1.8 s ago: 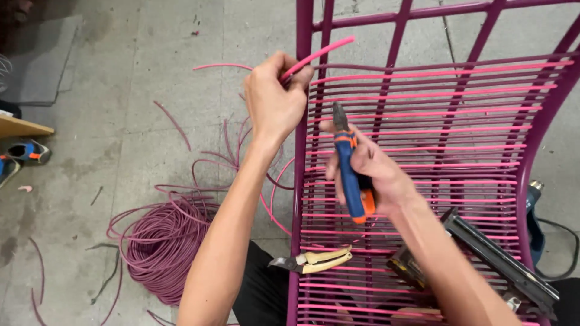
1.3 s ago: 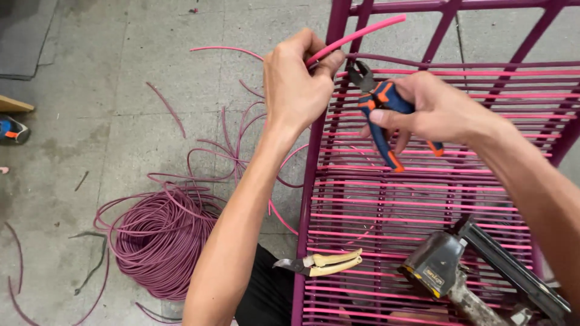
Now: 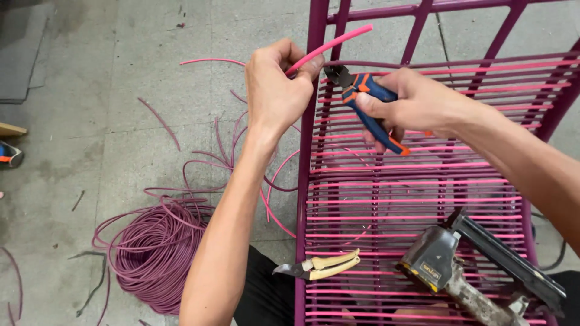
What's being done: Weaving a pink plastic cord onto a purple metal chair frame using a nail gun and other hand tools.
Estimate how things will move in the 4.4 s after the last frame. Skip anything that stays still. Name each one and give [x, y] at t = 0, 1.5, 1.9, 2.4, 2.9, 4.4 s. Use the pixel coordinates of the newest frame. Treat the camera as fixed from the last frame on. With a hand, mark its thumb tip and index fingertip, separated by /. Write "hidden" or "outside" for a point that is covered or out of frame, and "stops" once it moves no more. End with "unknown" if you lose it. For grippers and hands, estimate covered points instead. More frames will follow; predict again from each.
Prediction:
blue and orange cutting pliers: [367, 96] [382, 222] stops
pink and purple plastic cord strands: [304, 62] [351, 146] [339, 88] [325, 78] [323, 81] [340, 73]
left hand: [317, 56]/[306, 70] [338, 147]/[346, 125] [328, 106]/[331, 108] [301, 86]/[288, 69] [302, 96]/[307, 55] [308, 86]/[336, 59]
right hand: [355, 98]/[367, 118] [365, 138]/[357, 144] [414, 63]/[404, 64] [389, 64]/[378, 63] [387, 67]/[380, 69] [380, 85]/[362, 78]

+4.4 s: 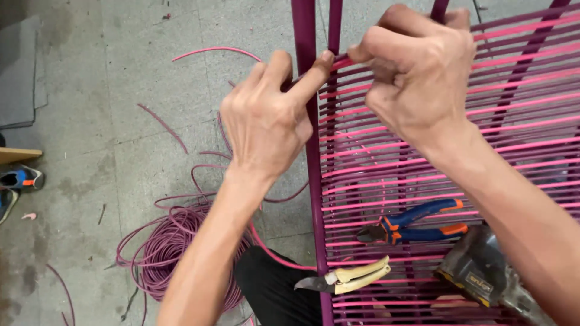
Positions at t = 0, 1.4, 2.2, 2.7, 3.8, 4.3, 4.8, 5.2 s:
gray and yellow nail gun: [494, 276] [494, 276] [494, 276] [494, 276] [494, 276] [519, 254] [407, 162] [367, 134]
pink and purple plastic cord strands: [337, 63] [328, 69] [331, 69] [328, 62] [332, 60] [326, 66] [324, 71] [304, 74]
left hand: [300, 87]/[329, 49] [304, 105]/[318, 79] [322, 62]/[301, 87] [300, 83]/[315, 64] [309, 70]/[314, 66] [306, 69]/[304, 75] [310, 74]/[298, 89] [312, 69]/[301, 78]
right hand: [391, 69]/[366, 65] [362, 65]/[355, 67] [361, 68]/[362, 69] [359, 60]/[353, 49] unknown

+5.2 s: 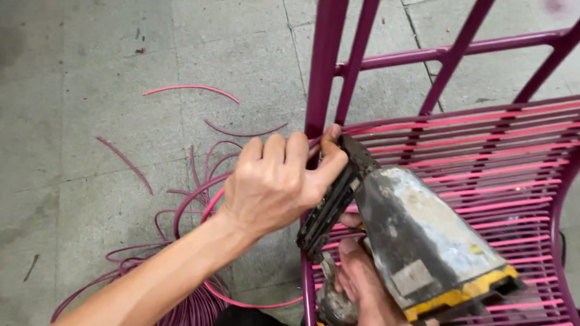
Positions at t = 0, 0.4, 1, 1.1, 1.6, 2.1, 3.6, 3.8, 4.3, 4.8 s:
cream-handled shears: outside outside outside outside outside outside [364, 233] [360, 233] [352, 227] [363, 224]
gray and yellow nail gun: [408, 240] [406, 217] [411, 240] [425, 246] outside outside outside stops
pink and purple plastic cord strands: [317, 142] [316, 143] [316, 149] [318, 148] [337, 141] [346, 137] [311, 144] stops
left hand: [325, 139]/[314, 146] [326, 140]/[317, 143] [330, 147]/[318, 153] [331, 150]/[323, 151] [317, 155]/[330, 140] [315, 147]/[340, 130] [318, 156]/[301, 155] [318, 156]/[301, 156] [315, 158]/[299, 157] [308, 154]/[294, 153]
right hand: [346, 245]/[346, 219] [345, 241]/[345, 221] [327, 246]/[359, 219] [331, 245]/[351, 223] [434, 313]/[419, 271] outside/[511, 304] [347, 235]/[338, 241] [342, 229]/[335, 240] [332, 231]/[338, 231] [335, 218]/[342, 236]

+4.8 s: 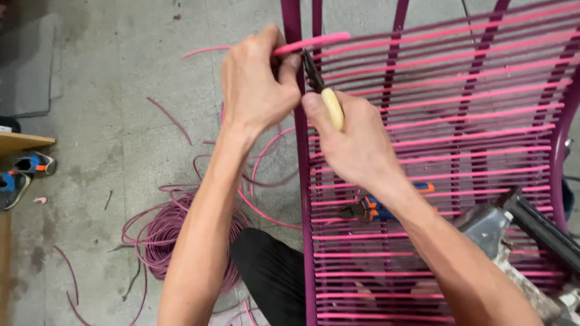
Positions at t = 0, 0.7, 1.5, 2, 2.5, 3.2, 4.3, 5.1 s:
cream-handled shears: [327, 100] [347, 240] [395, 270] stops
pink and purple plastic cord strands: [290, 48] [294, 68] [293, 45] [308, 29] [364, 54] [398, 87] [430, 84] [421, 88]
left hand: [290, 58]/[277, 57] [294, 47]/[282, 43] [302, 45]/[290, 44] [299, 33]/[277, 9] [334, 65]/[338, 18] [382, 98]/[383, 95] [424, 92]/[419, 102] [401, 98]/[401, 100]
right hand: [308, 102]/[321, 127] [336, 255]/[357, 238] [363, 66]/[370, 40] [350, 62]/[346, 24] [408, 88]/[414, 52] [435, 73]/[430, 64] [454, 86]/[444, 71] [450, 71]/[439, 73]

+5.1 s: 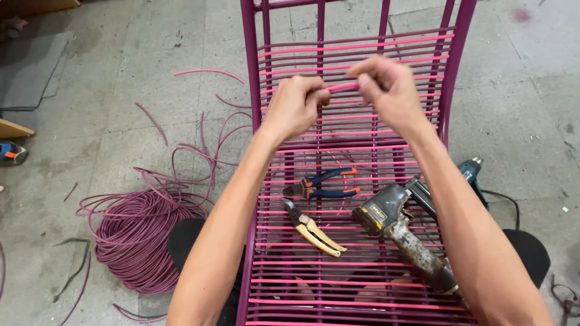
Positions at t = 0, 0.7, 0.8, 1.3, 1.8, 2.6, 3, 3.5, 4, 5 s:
pink and purple plastic cord strands: [338, 88] [337, 114] [337, 134] [348, 89] [333, 98] [327, 82] [340, 84] [353, 90] [353, 89] [377, 61]
left hand: [323, 92]/[325, 95] [318, 112]/[328, 113] [314, 131]/[329, 128] [338, 85]/[332, 84] [331, 59]/[303, 29] [323, 77]/[326, 81] [323, 83]/[324, 89] [338, 89]/[338, 89] [343, 93]/[345, 85] [362, 62]/[362, 58]
right hand: [357, 78]/[351, 80] [364, 120]/[352, 113] [369, 133]/[353, 124] [361, 86]/[357, 90] [352, 102]/[350, 106] [356, 83]/[350, 67] [377, 90]/[363, 76] [378, 87]/[367, 78] [369, 87]/[366, 82] [396, 60]/[397, 59]

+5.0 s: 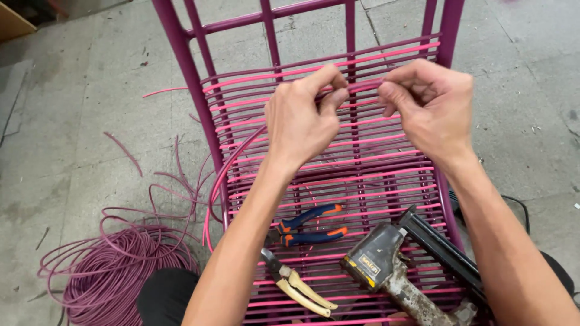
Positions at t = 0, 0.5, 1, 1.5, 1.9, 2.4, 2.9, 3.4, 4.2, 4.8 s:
gray and yellow nail gun: [399, 269] [399, 269] [399, 269] [399, 269] [399, 269] [399, 269] [399, 271] [523, 138] [466, 129] [469, 126]
pink and purple plastic cord strands: [361, 87] [398, 36] [395, 41] [402, 39] [406, 39] [407, 40] [412, 40] [413, 57] [399, 61] [400, 61]
left hand: [342, 91]/[341, 86] [388, 40]/[382, 35] [379, 44]/[378, 42] [379, 41]/[382, 36] [393, 40]/[401, 32] [394, 42]/[399, 34] [398, 42]/[405, 33] [395, 62]/[405, 53] [391, 65]/[394, 59] [391, 66]/[391, 62]
right hand: [384, 84]/[385, 82] [417, 29]/[454, 19] [430, 25]/[441, 18] [426, 24]/[422, 16] [422, 26]/[420, 17] [392, 273]/[395, 212] [395, 293]/[377, 257] [473, 173]/[498, 130] [437, 166]/[457, 167] [435, 162]/[454, 159]

